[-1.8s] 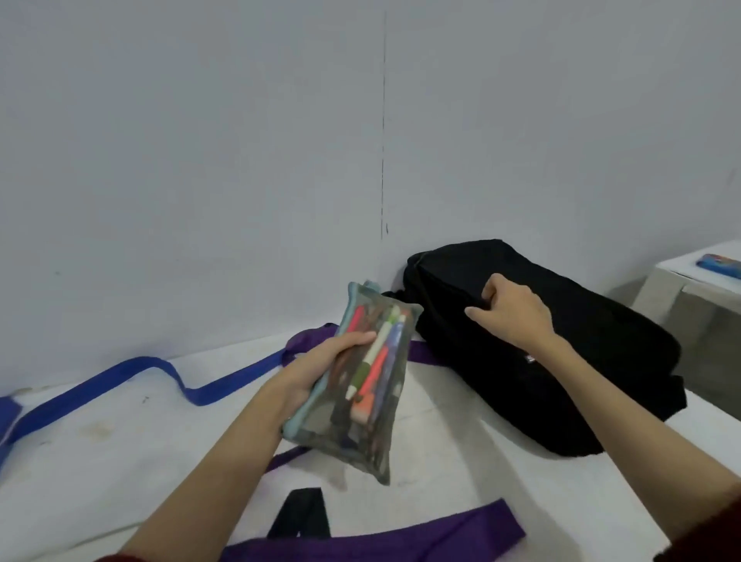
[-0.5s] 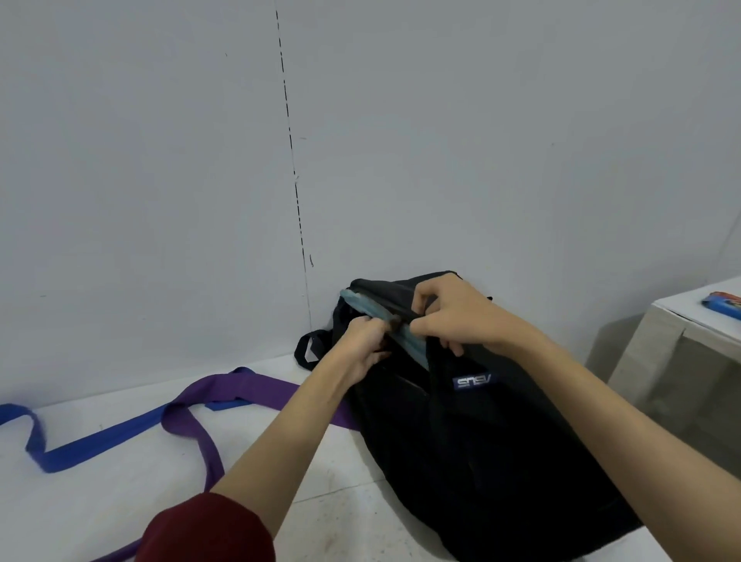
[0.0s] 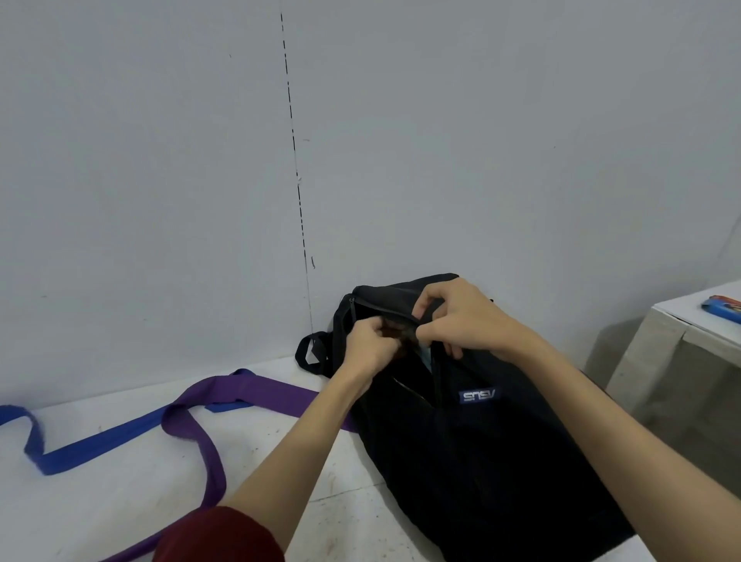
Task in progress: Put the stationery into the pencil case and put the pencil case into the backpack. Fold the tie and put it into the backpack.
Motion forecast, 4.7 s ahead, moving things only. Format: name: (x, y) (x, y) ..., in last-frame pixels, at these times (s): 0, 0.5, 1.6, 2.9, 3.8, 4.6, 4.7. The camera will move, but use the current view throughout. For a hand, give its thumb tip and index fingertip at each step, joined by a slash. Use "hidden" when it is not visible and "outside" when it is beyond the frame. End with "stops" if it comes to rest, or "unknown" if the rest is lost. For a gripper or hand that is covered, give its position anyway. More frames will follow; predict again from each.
black backpack: (486, 429) (392, 405) stops
purple tie: (203, 423) (203, 423) (206, 268) (242, 175) (217, 178) (162, 209) (178, 220)
left hand: (410, 342)/(403, 326) (284, 365)/(294, 364) (179, 317)/(189, 337) outside outside outside outside
right hand: (426, 337)/(418, 320) (369, 363)/(393, 366) (302, 213)/(299, 216) outside (201, 25)/(219, 54) (175, 36)/(183, 120) (182, 118)/(177, 132)

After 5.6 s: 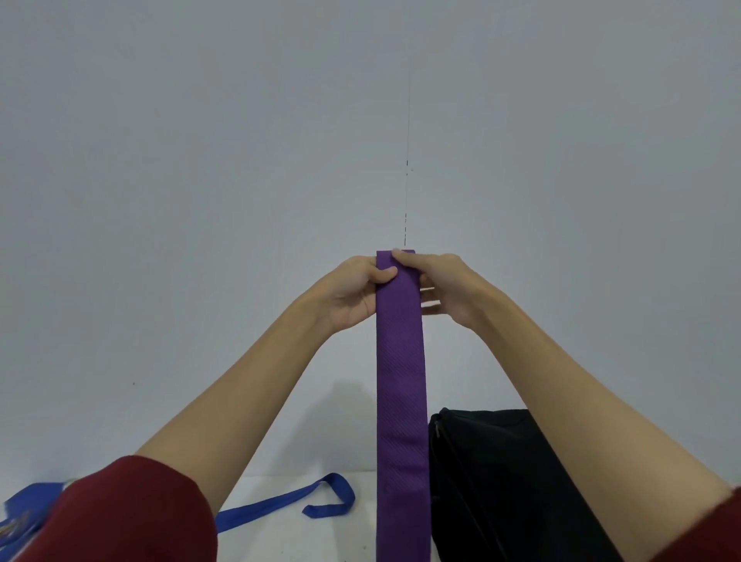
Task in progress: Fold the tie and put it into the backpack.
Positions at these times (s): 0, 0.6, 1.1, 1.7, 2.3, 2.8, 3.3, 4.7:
purple tie: (402, 394) (390, 395) (396, 395) (418, 375) (429, 343) (443, 356) (444, 364) (441, 384)
left hand: (398, 275)/(420, 265) (384, 282)/(407, 266) (389, 280)/(401, 274) (396, 361)/(391, 300) (392, 449)/(418, 429) (435, 356)/(413, 314) (429, 318)/(437, 310) (455, 320)/(457, 313)
right hand: (389, 256)/(390, 276) (388, 302)/(382, 303) (386, 302)/(378, 298) (417, 253)/(403, 253) (445, 231)/(437, 224) (443, 238)/(429, 236) (443, 254)/(430, 251) (448, 244)/(446, 254)

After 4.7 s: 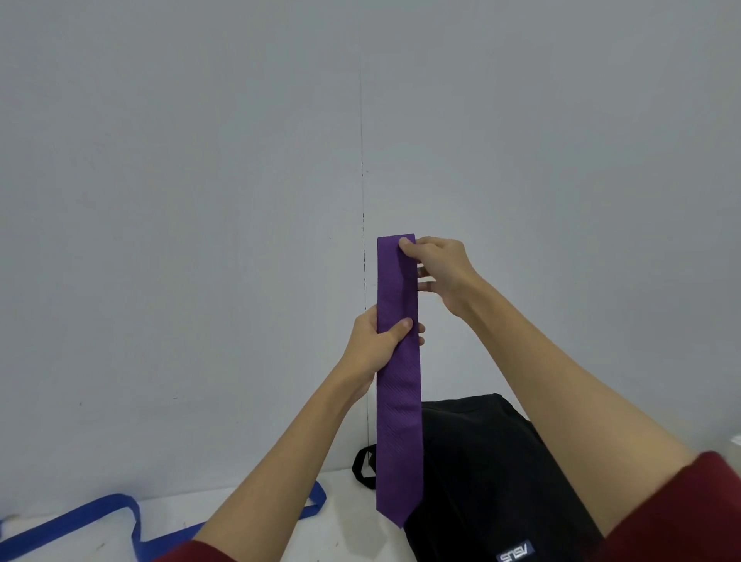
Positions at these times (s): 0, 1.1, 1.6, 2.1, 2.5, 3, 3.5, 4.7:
purple tie: (399, 377) (410, 340) (409, 365) (418, 363) (425, 370) (403, 419) (402, 425) (399, 395)
left hand: (409, 314)/(411, 307) (428, 347)/(436, 352) (413, 334)/(425, 344) (420, 347)/(432, 352) (433, 374)/(442, 363) (414, 357)/(420, 335) (409, 361)/(416, 352) (406, 341)/(396, 319)
right hand: (400, 243)/(398, 252) (413, 241)/(404, 244) (427, 235)/(417, 246) (432, 232)/(425, 233) (443, 236)/(437, 240) (438, 360)/(428, 360) (408, 334)/(396, 323) (418, 326)/(399, 338)

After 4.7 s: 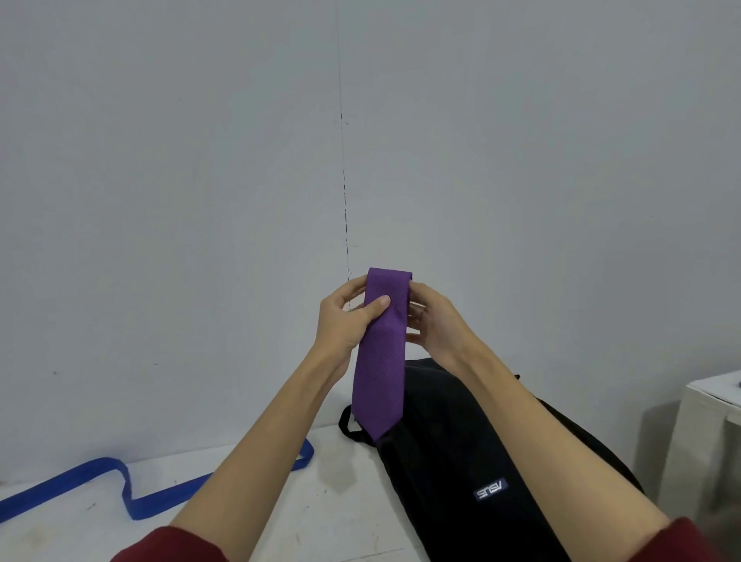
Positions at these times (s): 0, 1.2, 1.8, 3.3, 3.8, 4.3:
black backpack: (498, 469) (498, 469) (498, 469) (498, 490) (501, 477) (499, 488)
purple tie: (382, 350) (378, 331) (384, 363) (427, 450) (431, 413) (431, 427)
left hand: (388, 297)/(378, 276) (364, 303)/(359, 278) (382, 343)/(373, 321) (431, 442)/(438, 415) (451, 423)/(442, 391) (444, 432)/(414, 405)
right hand: (401, 282)/(381, 295) (376, 331)/(376, 330) (383, 354)/(388, 355) (452, 401)/(461, 410) (448, 411)/(456, 410) (442, 419)/(449, 419)

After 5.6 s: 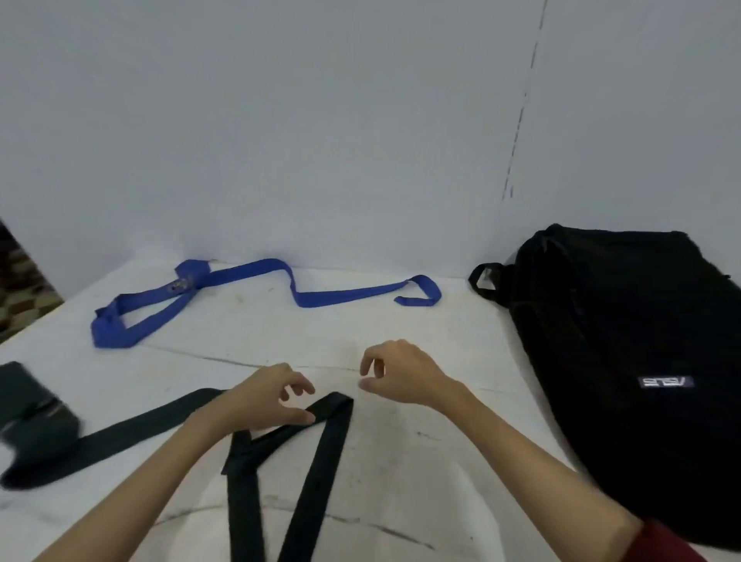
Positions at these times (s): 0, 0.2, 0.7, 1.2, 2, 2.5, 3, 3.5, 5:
dark green tie with crest: (197, 411) (209, 422) (214, 421) (217, 349) (256, 241) (275, 157) (283, 130) (281, 76) (319, 52)
left hand: (316, 417)/(318, 393) (285, 440)/(284, 424) (253, 445)/(275, 411) (302, 306)/(300, 298) (307, 99)/(325, 136) (295, 50)/(315, 65) (309, 29)/(301, 15) outside outside
right hand: (357, 378)/(362, 371) (313, 423)/(310, 403) (434, 240)/(435, 241) (322, 266)/(335, 283) (314, 148)/(321, 106) (336, 20)/outside (327, 26)/outside outside outside

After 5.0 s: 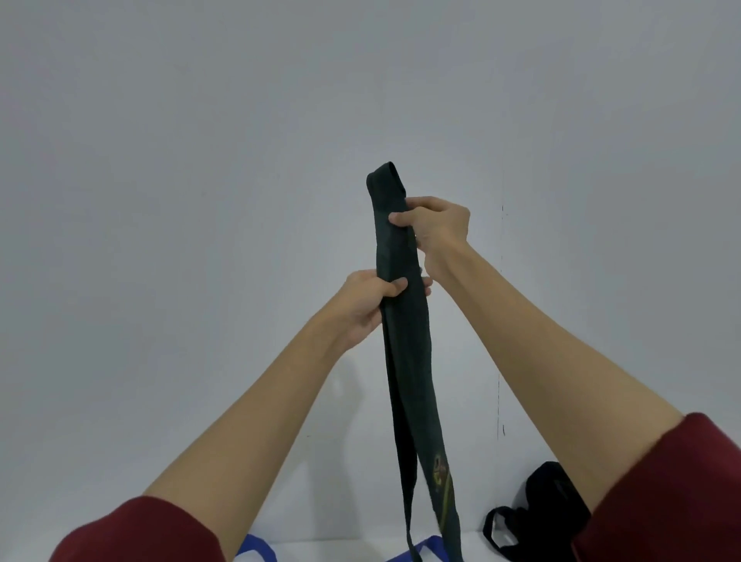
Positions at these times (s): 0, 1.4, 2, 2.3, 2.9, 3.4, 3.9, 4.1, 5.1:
dark green tie with crest: (409, 359) (368, 413) (386, 397) (386, 414) (362, 401) (358, 421) (361, 428) (368, 433) (396, 386)
left hand: (405, 281)/(414, 275) (377, 304)/(386, 285) (354, 298)/(376, 320) (349, 308)/(360, 314) (329, 313)/(342, 304) (357, 318)/(372, 308) (350, 322)/(362, 316) (335, 311)/(347, 350) (373, 433)/(369, 406)
right hand: (388, 221)/(396, 206) (372, 266)/(370, 301) (383, 285)/(376, 290) (385, 311)/(377, 314) (366, 405)/(362, 420) (359, 357)/(359, 361) (358, 350)/(350, 354) (364, 336)/(352, 340) (405, 286)/(394, 283)

